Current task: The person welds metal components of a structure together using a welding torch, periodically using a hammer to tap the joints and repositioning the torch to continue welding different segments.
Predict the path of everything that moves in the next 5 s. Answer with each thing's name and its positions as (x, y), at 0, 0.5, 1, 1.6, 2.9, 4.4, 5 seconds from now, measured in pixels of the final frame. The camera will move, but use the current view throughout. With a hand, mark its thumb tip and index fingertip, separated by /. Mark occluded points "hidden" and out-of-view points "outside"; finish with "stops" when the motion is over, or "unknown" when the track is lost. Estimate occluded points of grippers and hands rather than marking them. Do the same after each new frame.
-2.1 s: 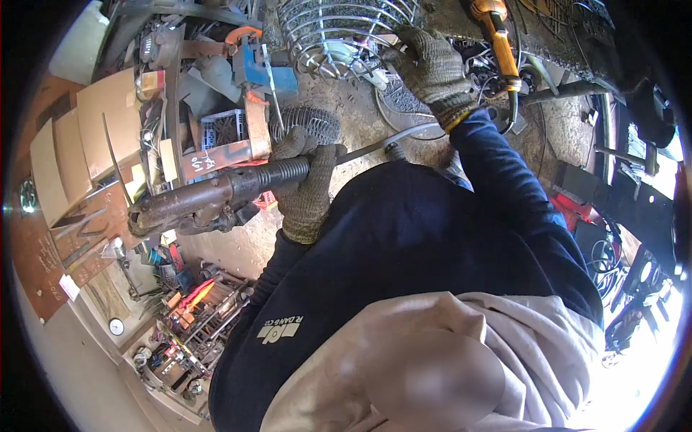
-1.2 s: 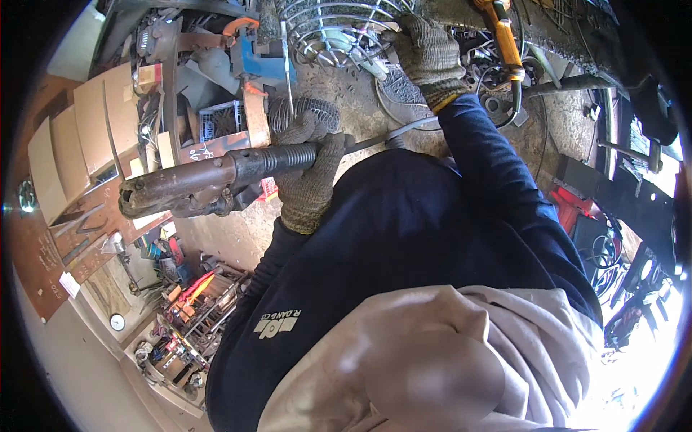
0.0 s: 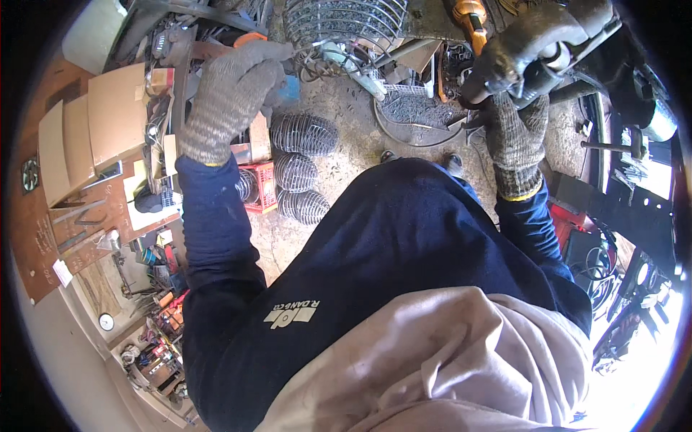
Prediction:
welding torch (electrode holder with electrode): (524, 59) (511, 107) (503, 124) (515, 157) (511, 141) (503, 141) (515, 158)
left hand: (277, 65)/(287, 53) outside outside outside (280, 112)/(295, 75) outside outside
right hand: (487, 89)/(499, 61) (473, 141)/(493, 106) (471, 154)/(483, 123) (478, 158)/(495, 137) (490, 151)/(494, 129) (475, 155)/(491, 132) (480, 168)/(484, 148)

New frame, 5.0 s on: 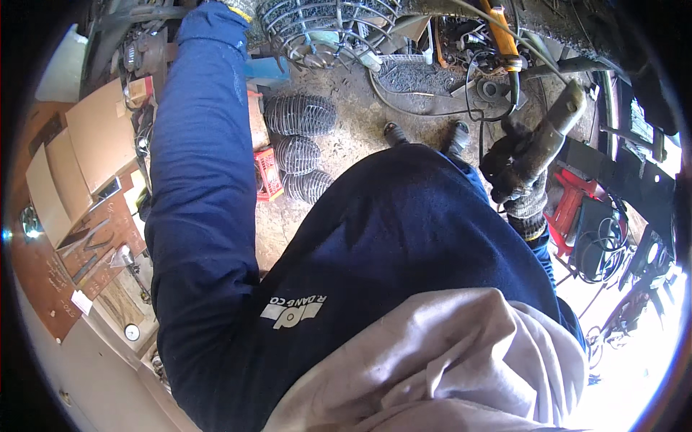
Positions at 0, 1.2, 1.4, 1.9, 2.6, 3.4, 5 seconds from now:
welding torch (electrode holder with electrode): (535, 149) (527, 120) (525, 118) (526, 118) (549, 106) (542, 100) (556, 102)
right hand: (498, 160)/(502, 137) (502, 138)/(503, 109) (499, 141)/(503, 110) (512, 133)/(501, 109) (536, 133)/(524, 117) (524, 127)/(514, 119) (536, 125)/(523, 112)

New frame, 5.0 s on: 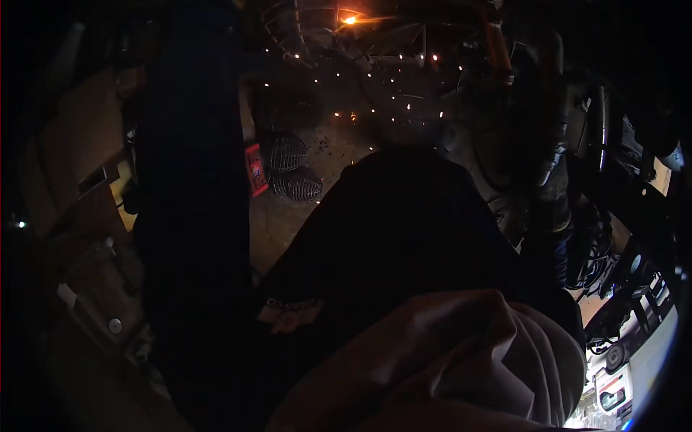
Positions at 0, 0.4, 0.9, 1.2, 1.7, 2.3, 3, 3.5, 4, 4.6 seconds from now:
welding torch (electrode holder with electrode): (550, 119) (532, 115) (528, 112) (528, 113) (544, 116) (533, 116) (529, 114) (539, 116) (526, 116) (516, 120)
right hand: (528, 139)/(516, 125) (523, 127)/(509, 115) (511, 130)/(500, 114) (517, 134)/(512, 108) (526, 137)/(517, 117) (516, 133)/(506, 114) (513, 145)/(523, 116) (533, 137)/(519, 117) (524, 131)/(505, 112) (503, 142)/(508, 120)

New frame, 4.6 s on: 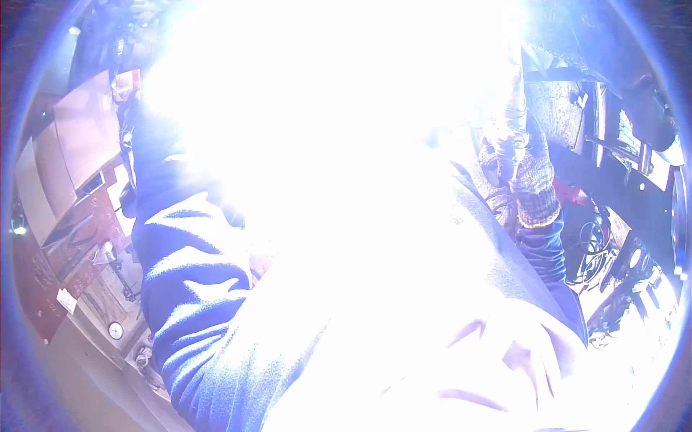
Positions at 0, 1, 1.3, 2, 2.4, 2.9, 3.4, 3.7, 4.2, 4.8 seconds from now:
welding torch (electrode holder with electrode): (508, 111) (508, 114) (506, 110) (509, 109) (544, 117) (532, 129) (528, 127) (401, 89) (244, 206) (212, 181)
left hand: outside outside outside outside outside outside (230, 39)/(248, 14) (366, 172)/(360, 147) (348, 194)/(327, 178) (309, 188)/(294, 173)
right hand: (496, 134)/(500, 112) (508, 126)/(494, 111) (486, 142)/(490, 109) (504, 128)/(494, 111) (531, 122)/(504, 110) (519, 131)/(501, 111) (506, 141)/(510, 108) (424, 162)/(415, 76) (317, 201)/(304, 136) (357, 49)/(373, 39)

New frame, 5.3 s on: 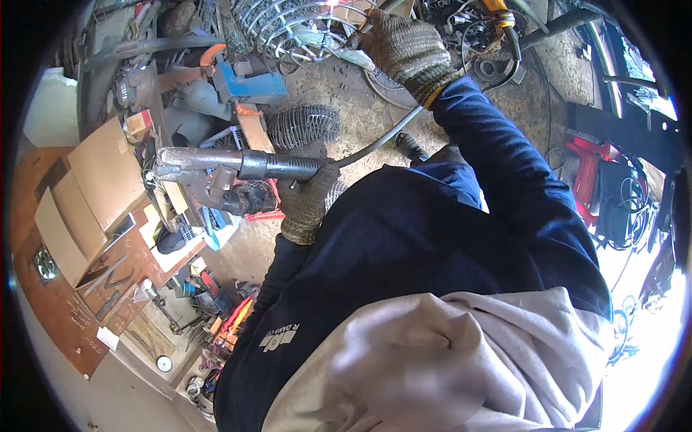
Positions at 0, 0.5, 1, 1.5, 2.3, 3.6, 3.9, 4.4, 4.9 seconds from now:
welding torch (electrode holder with electrode): (232, 166) (231, 163) (235, 166) (245, 161) (250, 155) (282, 132) (272, 156) (281, 168) (231, 171)
thin metal rod: hidden hidden hidden hidden hidden hidden (356, 158) (356, 127) (393, 91)
left hand: (334, 169)/(319, 154) (332, 170)/(313, 148) (334, 172)/(318, 153) (344, 172)/(326, 148) (355, 167)/(335, 143) (369, 172)/(355, 149) (361, 189)/(343, 161) (379, 207)/(355, 168) (314, 180)/(292, 157)
right hand: (362, 35)/(373, 22) (360, 37)/(377, 23) (363, 46)/(376, 16) (368, 40)/(371, 19) (363, 39)/(369, 22) (311, 206)/(306, 158) (349, 149)/(369, 130) (350, 114)/(341, 121) (407, 117)/(400, 109)

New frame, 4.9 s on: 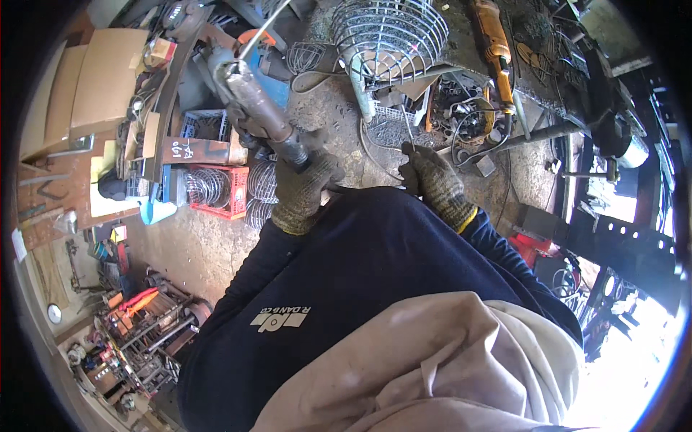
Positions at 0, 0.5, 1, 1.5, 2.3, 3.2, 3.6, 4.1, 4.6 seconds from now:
welding torch (electrode holder with electrode): (266, 117) (242, 82) (240, 70) (239, 105) (253, 90) (248, 103) (262, 103) (275, 94) (280, 104)
thin metal rod: (409, 130) (398, 134) (392, 120) hidden hidden hidden hidden hidden hidden
left hand: (332, 160)/(320, 135) (274, 123)/(276, 103) (265, 108)/(269, 95) (269, 143)/(272, 118) (274, 128)/(277, 124) (265, 135)/(265, 129) (268, 135)/(268, 122) (274, 123)/(280, 105) (281, 134)/(287, 111)
right hand: (413, 151)/(405, 146) (397, 162)/(400, 160) (379, 170)/(402, 145) (407, 114)/(416, 93) (367, 40)/(379, 40) (364, 31)/(361, 29) (370, 26)/(363, 25) (345, 53)/(347, 52) (364, 34)/(372, 34)

